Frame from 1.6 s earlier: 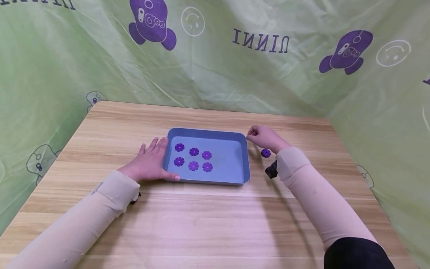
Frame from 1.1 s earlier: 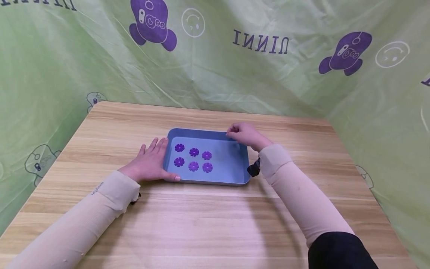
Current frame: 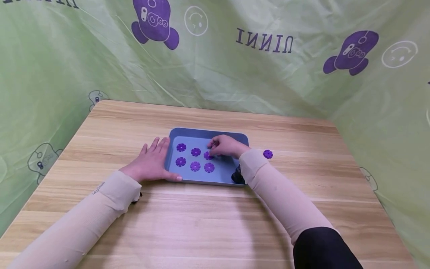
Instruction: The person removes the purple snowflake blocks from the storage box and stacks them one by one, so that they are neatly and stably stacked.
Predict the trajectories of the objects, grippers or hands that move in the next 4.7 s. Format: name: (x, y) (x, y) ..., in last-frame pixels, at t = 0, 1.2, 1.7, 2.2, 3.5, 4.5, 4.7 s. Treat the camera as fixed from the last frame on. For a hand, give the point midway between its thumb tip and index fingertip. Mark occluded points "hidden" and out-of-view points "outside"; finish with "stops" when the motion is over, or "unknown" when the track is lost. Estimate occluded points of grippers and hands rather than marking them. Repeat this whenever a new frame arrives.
purple snowflake block: (208, 155) (211, 154) (220, 148) (231, 142) (269, 147) (271, 153) (271, 153)
right hand: (208, 152) (212, 152) (222, 145) (234, 140) (273, 145) (275, 151) (275, 151)

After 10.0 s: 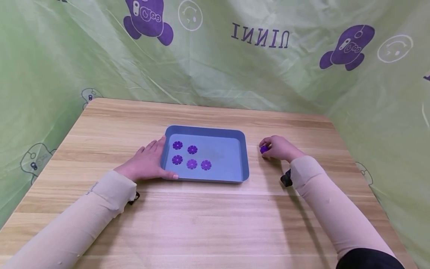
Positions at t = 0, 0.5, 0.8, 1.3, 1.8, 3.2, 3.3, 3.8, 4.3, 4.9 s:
purple snowflake block: (206, 165) (206, 165) (206, 165) (206, 165) (206, 165) (206, 165) (206, 165) (207, 165) (208, 161) (220, 148)
right hand: (262, 152) (263, 152) (261, 149) (248, 137) (226, 142) (205, 164) (207, 164) (209, 161) (209, 156) (223, 145)

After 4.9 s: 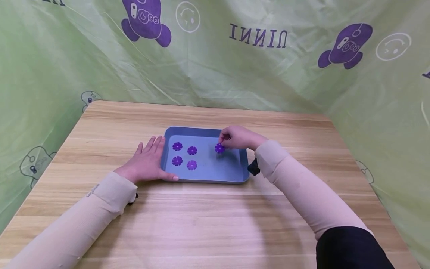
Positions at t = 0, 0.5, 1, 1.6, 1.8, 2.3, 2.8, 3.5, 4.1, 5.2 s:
purple snowflake block: (220, 149) (237, 138) (259, 138) (268, 145) (268, 147) (268, 149) stops
right hand: (222, 145) (241, 136) (262, 138) (273, 145) (272, 146) (271, 149) (270, 148) (271, 149) (271, 147) (238, 134)

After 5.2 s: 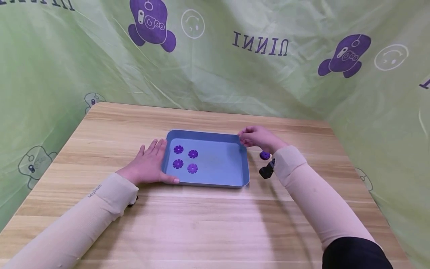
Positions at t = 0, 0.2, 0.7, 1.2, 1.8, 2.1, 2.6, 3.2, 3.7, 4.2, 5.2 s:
purple snowflake block: (193, 154) (193, 154) (193, 154) (193, 154) (193, 154) (194, 153) (202, 151) (218, 143) (229, 138) (247, 137) (268, 145)
right hand: (239, 138) (229, 137) (208, 140) (194, 143) (191, 154) (193, 154) (202, 148) (220, 141) (232, 138) (251, 137) (272, 146)

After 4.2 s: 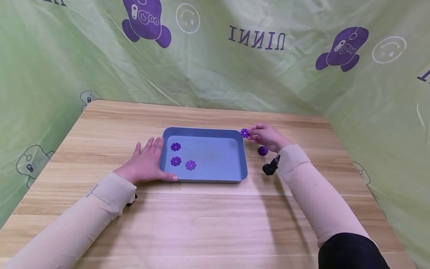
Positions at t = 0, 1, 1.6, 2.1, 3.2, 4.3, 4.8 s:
purple snowflake block: (245, 133) (266, 141) (266, 148) (265, 149) stops
right hand: (249, 133) (270, 142) (270, 148) (269, 149) (270, 149) (261, 141) (227, 140)

